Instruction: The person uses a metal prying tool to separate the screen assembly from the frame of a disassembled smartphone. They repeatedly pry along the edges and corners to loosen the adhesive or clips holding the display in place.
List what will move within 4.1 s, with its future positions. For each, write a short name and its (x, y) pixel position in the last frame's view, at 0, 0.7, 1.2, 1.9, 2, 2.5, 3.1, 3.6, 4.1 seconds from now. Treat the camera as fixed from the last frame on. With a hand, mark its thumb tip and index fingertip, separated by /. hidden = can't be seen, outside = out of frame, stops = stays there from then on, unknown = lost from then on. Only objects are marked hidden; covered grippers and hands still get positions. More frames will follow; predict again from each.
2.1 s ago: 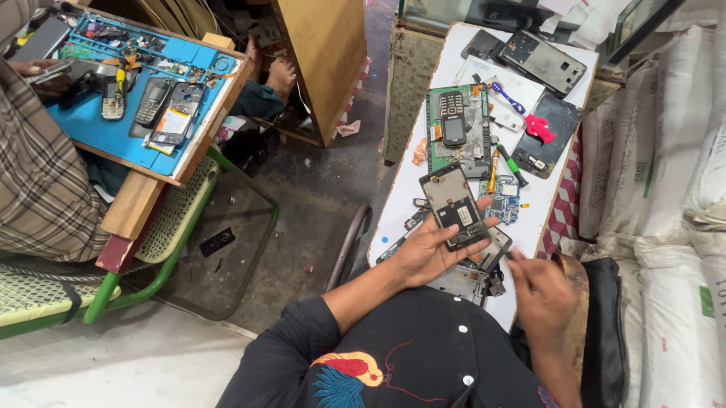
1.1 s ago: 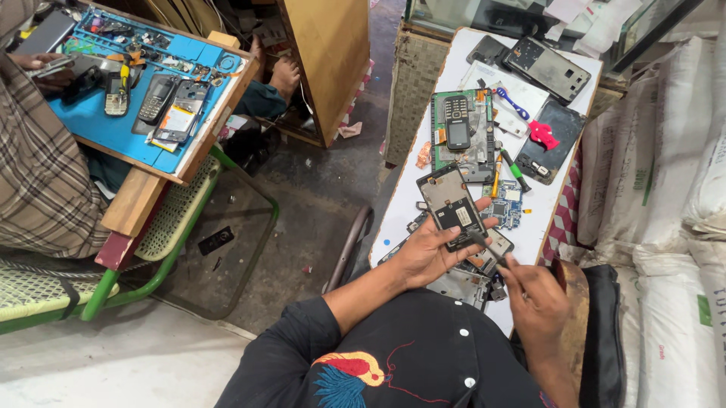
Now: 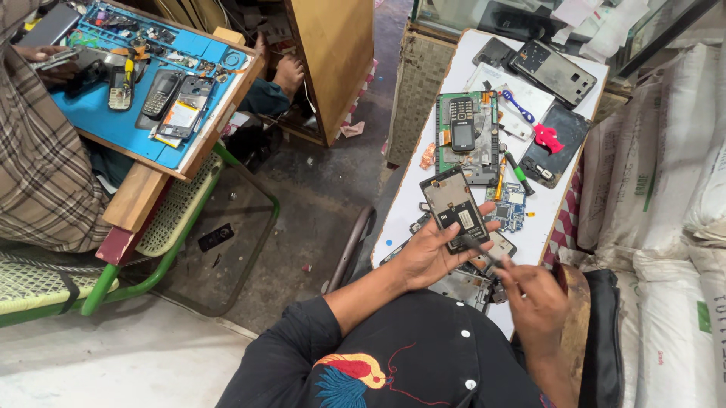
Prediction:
thin dark brush-like hand tool: (490, 257) (499, 256) (475, 262) (494, 256) (495, 258) (491, 256) (513, 261) (481, 266) (500, 258)
right hand: (499, 272)/(502, 256) (501, 269)/(509, 255) (488, 276)/(493, 263) (503, 272)/(509, 259) (502, 274)/(509, 260) (498, 273)/(502, 264) (513, 269)/(520, 255) (489, 277)/(493, 261) (506, 275)/(512, 258)

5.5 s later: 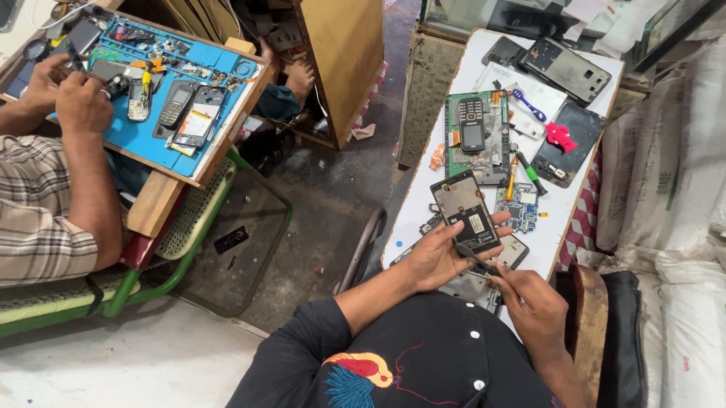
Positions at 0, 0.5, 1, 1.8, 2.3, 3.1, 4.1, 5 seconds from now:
thin dark brush-like hand tool: (488, 267) (513, 258) (489, 265) (501, 265) (513, 253) (504, 266) (521, 252) (488, 267)
right hand: (498, 279)/(503, 264) (518, 272)/(525, 257) (500, 277)/(505, 263) (505, 274)/(510, 262) (516, 269)/(524, 255) (505, 273)/(508, 263) (522, 265)/(532, 248) (494, 274)/(501, 260)

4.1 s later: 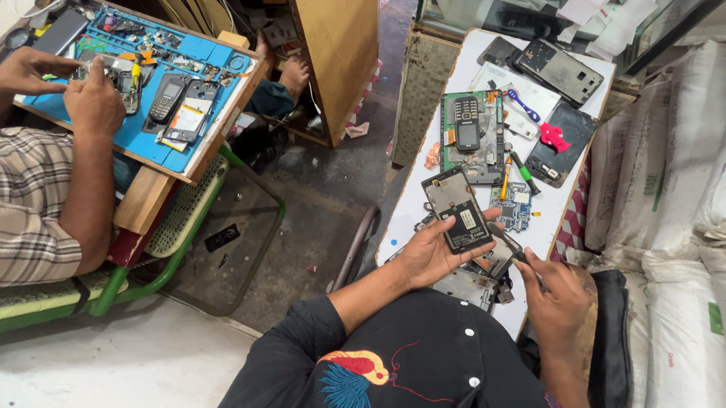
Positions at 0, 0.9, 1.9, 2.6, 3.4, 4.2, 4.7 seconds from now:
black smartphone frame: (457, 211) (457, 214) (455, 213) (462, 224) (459, 225) (449, 224) (443, 215)
thin dark brush-like hand tool: (516, 250) (484, 265) (499, 256) (503, 269) (493, 273) (481, 273) (494, 256)
left hand: (454, 216)/(485, 207) (457, 221)/(480, 208) (457, 221)/(475, 201) (463, 230)/(480, 209) (460, 230)/(483, 213) (456, 233)/(479, 208) (455, 225)/(469, 199)
right hand: (517, 263)/(527, 246) (490, 272)/(496, 258) (503, 271)/(509, 253) (505, 284)/(506, 267) (494, 278)/(499, 266) (493, 283)/(502, 271) (498, 271)/(505, 261)

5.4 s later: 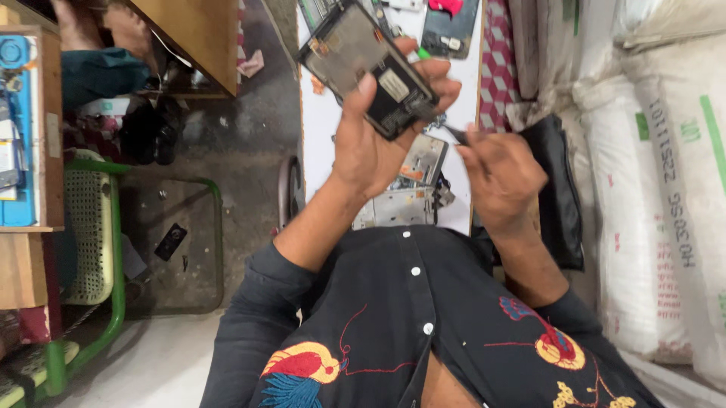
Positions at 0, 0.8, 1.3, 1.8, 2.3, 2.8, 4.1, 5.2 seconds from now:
black smartphone frame: (369, 70) (381, 68) (371, 67) (370, 99) (373, 120) (366, 122) (372, 119) (383, 120)
thin dark brush-like hand tool: (457, 135) (449, 136) (464, 124) (443, 164) (452, 156) (433, 171) (418, 180) (414, 180)
left hand: (365, 78)/(408, 46) (368, 65)/(434, 63) (363, 73)/(414, 43) (371, 102)/(401, 62) (389, 127)/(410, 86) (379, 128)/(406, 87) (315, 124)/(399, 82) (331, 113)/(410, 90)
right hand: (458, 147)/(471, 131) (459, 148)/(471, 134) (466, 142)/(480, 129) (452, 170)/(461, 154) (454, 170)/(463, 157) (446, 178)/(451, 163) (431, 188)/(435, 173) (430, 192)/(432, 175)

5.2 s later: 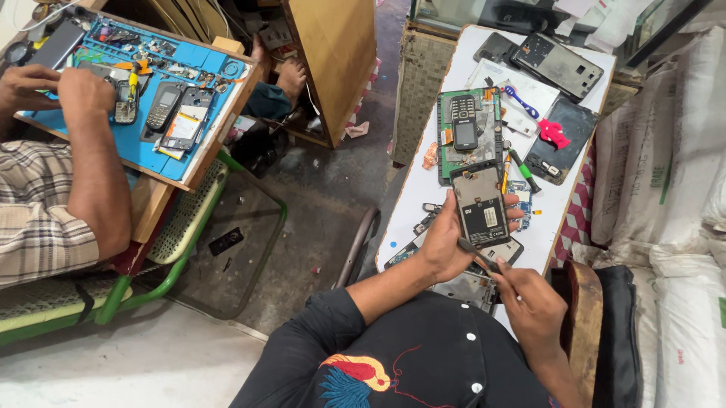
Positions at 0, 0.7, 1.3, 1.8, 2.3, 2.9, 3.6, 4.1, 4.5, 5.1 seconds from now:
black smartphone frame: (481, 205) (468, 207) stops
thin dark brush-like hand tool: (487, 261) (512, 260) (507, 258) (506, 263) (509, 258) (488, 263) (498, 261) (486, 258) (509, 247) (511, 252)
left hand: (446, 185)/(508, 192) (428, 183)/(493, 186) (422, 184)/(489, 183) (425, 184)/(491, 182) stops
right hand: (497, 275)/(503, 261) (511, 269)/(520, 255) (509, 271)/(513, 257) (509, 270)/(516, 257) (510, 272)/(517, 259) (503, 272)/(508, 258) (503, 266)/(509, 254) (501, 269)/(506, 259) (508, 266)/(516, 251) (508, 267)/(514, 254)

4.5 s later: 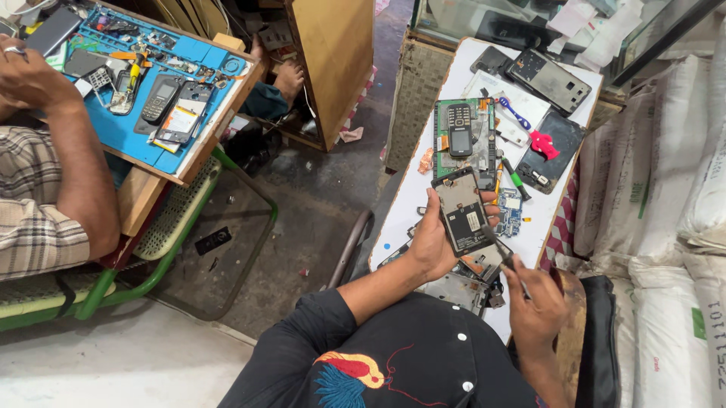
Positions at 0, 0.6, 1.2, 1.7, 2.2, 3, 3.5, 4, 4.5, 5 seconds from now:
thin dark brush-like hand tool: (504, 254) (505, 259) (495, 264) (476, 269) (500, 260) (497, 268) (506, 259) (498, 268) (485, 272) (496, 261)
right hand: (502, 272)/(510, 258) (502, 273)/(509, 260) (493, 273)/(499, 256) (490, 277)/(494, 265) (501, 276)/(505, 260) (498, 278)/(506, 262) (503, 277)/(508, 262) (500, 277)/(508, 263) (496, 279)/(499, 267) (497, 275)/(503, 261)

